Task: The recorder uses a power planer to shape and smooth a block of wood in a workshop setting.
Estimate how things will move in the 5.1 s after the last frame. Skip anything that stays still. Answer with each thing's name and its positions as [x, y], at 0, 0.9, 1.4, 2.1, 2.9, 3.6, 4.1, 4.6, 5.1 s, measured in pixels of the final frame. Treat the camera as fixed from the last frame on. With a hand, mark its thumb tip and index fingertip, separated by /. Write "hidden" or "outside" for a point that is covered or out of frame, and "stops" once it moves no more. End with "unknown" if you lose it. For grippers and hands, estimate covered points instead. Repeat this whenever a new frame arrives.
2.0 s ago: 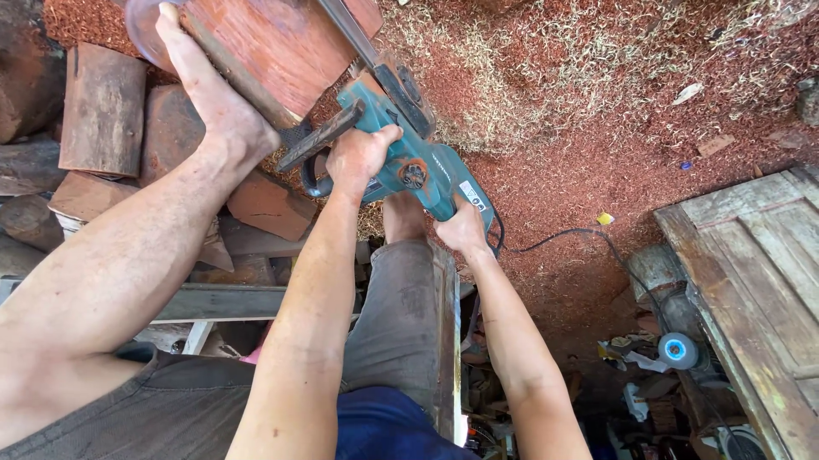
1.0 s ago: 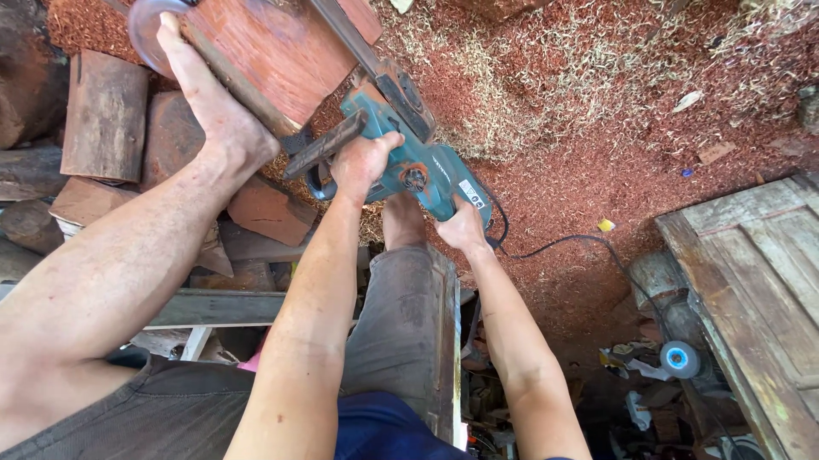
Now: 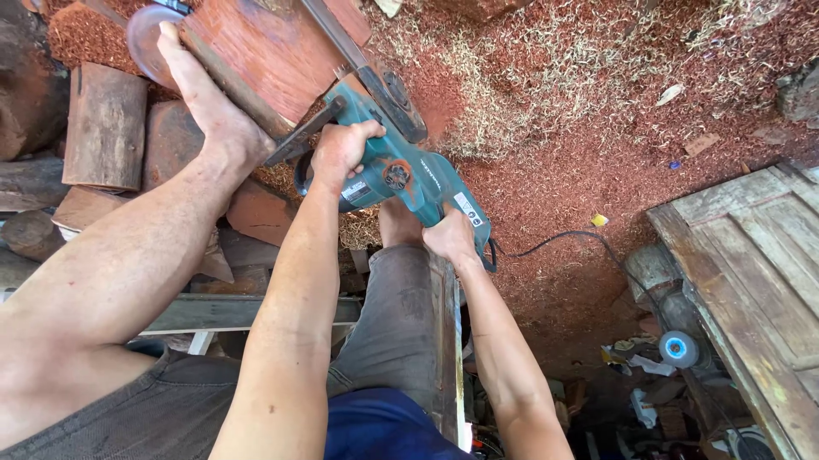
teal electric chainsaw: [398, 156] [396, 153] [396, 153] [397, 154] [399, 151] [398, 143] [394, 137] stops
left hand: [381, 127]/[371, 147] [358, 167]/[351, 156] [358, 166]/[352, 155] [358, 165]/[353, 156] [380, 169]/[367, 165] [392, 146]/[367, 153] [387, 136]/[377, 140] [386, 140]/[369, 148] [384, 143]/[366, 150]
right hand: [429, 225]/[437, 213] [433, 233]/[438, 219] [430, 231]/[440, 220] [432, 235]/[443, 224] [428, 224]/[436, 207] [428, 209]/[437, 189] [431, 211]/[436, 195] [422, 210]/[434, 192] [421, 211]/[432, 198]

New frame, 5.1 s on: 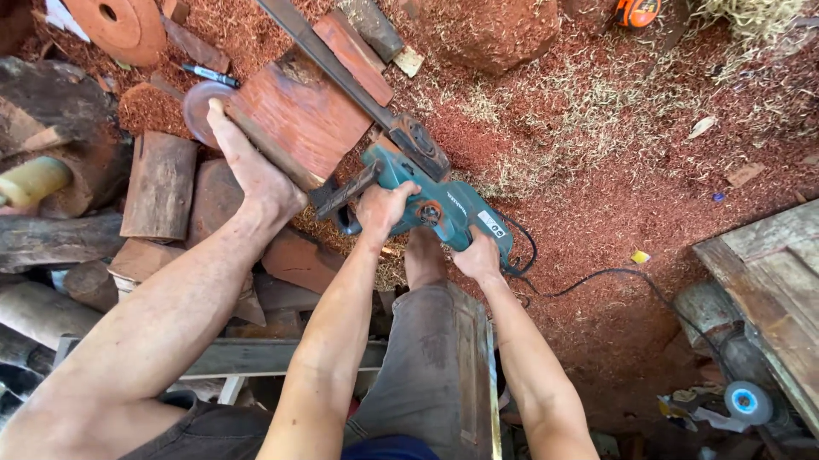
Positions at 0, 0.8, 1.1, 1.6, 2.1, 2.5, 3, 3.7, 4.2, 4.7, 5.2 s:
teal electric chainsaw: [422, 185] [421, 188] [423, 206] [443, 178] [439, 174] [443, 171] [440, 183] [431, 185] stops
left hand: [416, 188]/[400, 194] [413, 193]/[394, 202] [415, 227]/[394, 227] [422, 191]/[408, 193] [421, 188]/[403, 194] [422, 184]/[404, 183] [424, 184]/[401, 184] [415, 181]/[395, 188] stops
right hand: [453, 247]/[464, 234] [445, 247]/[460, 235] [447, 268]/[460, 255] [455, 252]/[472, 232] [456, 248]/[466, 231] [455, 248]/[471, 226] [451, 252]/[467, 238] [453, 255]/[467, 238] [452, 258]/[467, 243] [455, 265]/[467, 248] [461, 251]/[469, 232]

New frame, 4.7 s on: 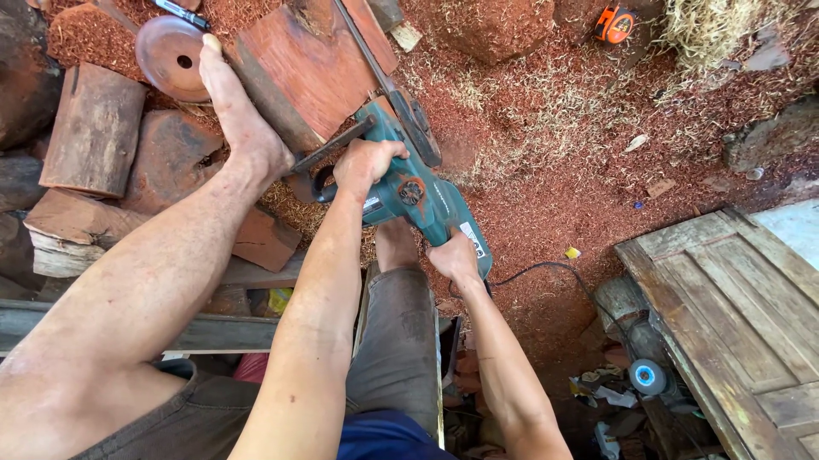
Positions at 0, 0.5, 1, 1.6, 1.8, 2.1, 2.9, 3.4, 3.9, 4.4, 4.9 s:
teal electric chainsaw: [408, 166] [407, 169] [404, 157] [458, 129] [484, 123] [487, 116] [460, 88] stops
reddish wood block: [307, 70] [307, 70] [307, 70] [307, 70] [307, 70] [307, 70] [242, 40] [238, 88] [274, 90] [287, 113] [254, 22]
left hand: [406, 153]/[383, 167] [408, 156]/[381, 165] [415, 155]/[384, 163] [481, 136]/[462, 135] [491, 126]/[468, 120] [429, 147]/[419, 131] [198, 71]/[221, 70] [206, 118]/[237, 99] [256, 123]/[272, 119] [284, 105]/[290, 97] [247, 79]/[267, 76]
right hand: [434, 251]/[444, 235] [438, 238]/[445, 219] [433, 228]/[441, 212] [496, 195]/[512, 178] [505, 181]/[529, 163] [508, 174]/[534, 156] [366, 31]/[366, 41] [375, 77]/[373, 85] [374, 41]/[392, 60] [364, 46]/[376, 63] outside

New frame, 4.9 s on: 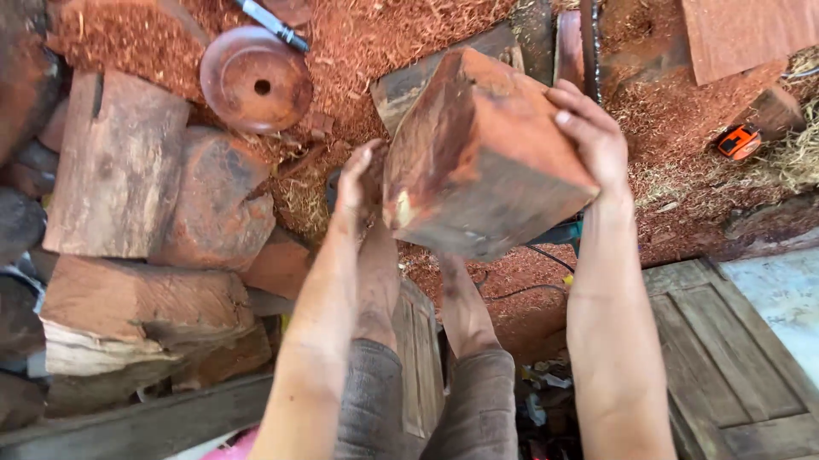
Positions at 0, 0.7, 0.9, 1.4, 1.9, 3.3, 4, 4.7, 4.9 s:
reddish wood block: [484, 153] [502, 159] [538, 161] [568, 157] [557, 170] [488, 145] [519, 133] [518, 129] [515, 145]
left hand: [374, 151]/[381, 137] [377, 146]/[367, 138] [407, 145]/[395, 134] [432, 136]/[414, 122] [398, 151]/[402, 123] [421, 147]/[390, 134] [395, 139]/[393, 122] [396, 118]/[431, 115] [394, 122]/[426, 110]
right hand: [559, 120]/[553, 92] [594, 140]/[572, 138] [601, 137]/[616, 105] [657, 100]/[654, 90] [633, 132]/[643, 108] [599, 100]/[596, 85] [600, 82]/[593, 78] [616, 70]/[600, 70] [614, 98]/[597, 99]

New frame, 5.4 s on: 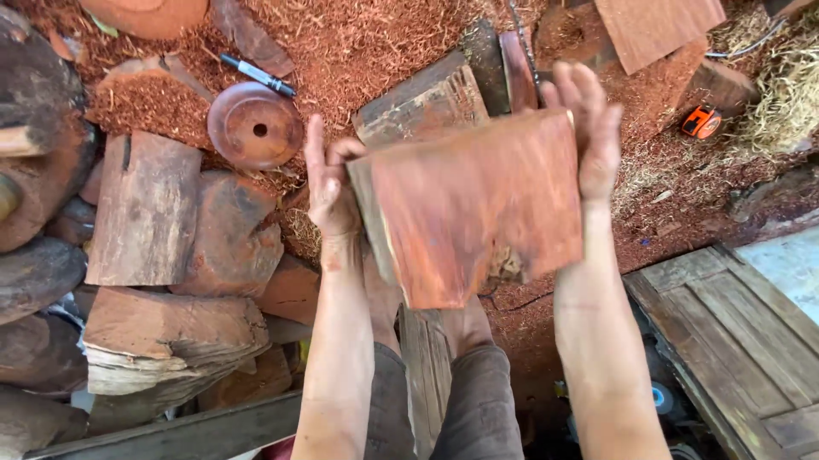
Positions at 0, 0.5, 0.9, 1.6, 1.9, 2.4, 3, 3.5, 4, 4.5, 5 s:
teal electric chainsaw: [560, 215] [560, 215] [560, 215] [560, 215] [560, 215] [560, 215] [560, 215] [560, 215] [560, 215] [560, 215] [533, 165]
reddish wood block: [471, 204] [462, 148] [480, 142] [436, 175] [428, 171] [411, 151] [298, 33] [354, 73] [355, 74] [433, 100] [400, 132]
left hand: [338, 174]/[327, 112] [355, 127]/[384, 117] [388, 122]/[378, 104] [336, 155]/[337, 141] [317, 159]/[332, 140] [291, 161]/[303, 142] [285, 150]/[271, 79] [402, 136]/[340, 112] [364, 104]/[310, 91] [482, 167]/[452, 147] [534, 139]/[504, 147]
right hand: [614, 102]/[574, 77] [520, 137]/[544, 99] [570, 103]/[567, 91] [526, 115]/[521, 103] [530, 119]/[526, 107] [524, 130]/[524, 121] [570, 238]/[563, 242] [537, 239]/[544, 231] [521, 225]/[525, 214] [508, 227]/[516, 215] [515, 272]/[547, 263]

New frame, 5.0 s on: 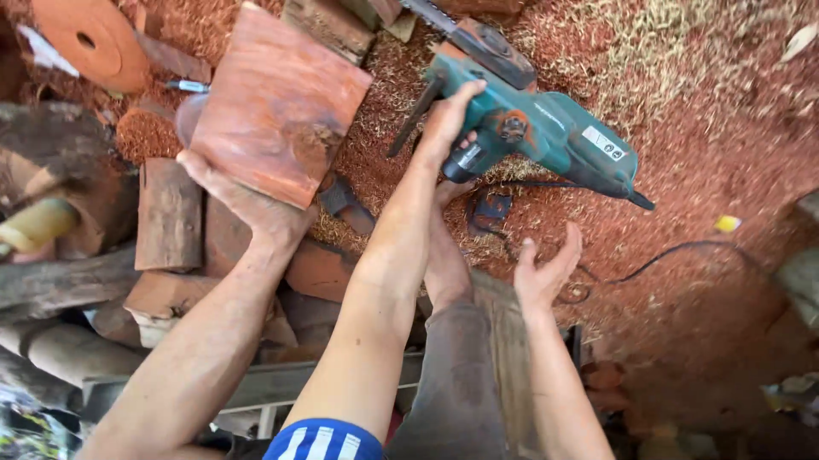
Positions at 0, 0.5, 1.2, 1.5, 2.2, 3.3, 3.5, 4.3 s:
teal electric chainsaw: [505, 109] [443, 206] [445, 196] [448, 193] [451, 190] [460, 188] [460, 187] [454, 191]
left hand: [475, 81]/[476, 100] [436, 217]/[423, 205] [428, 210]/[405, 190] [429, 211]/[414, 190] [427, 206]/[410, 194] [435, 200]/[420, 193] [435, 201]/[426, 194] [426, 200]/[423, 197]
right hand: [529, 240]/[571, 222] [490, 268]/[510, 236] [500, 254]/[511, 231] [507, 256]/[515, 230] [506, 258]/[517, 236] [506, 249]/[521, 234] [508, 248]/[520, 230] [506, 259]/[518, 237]

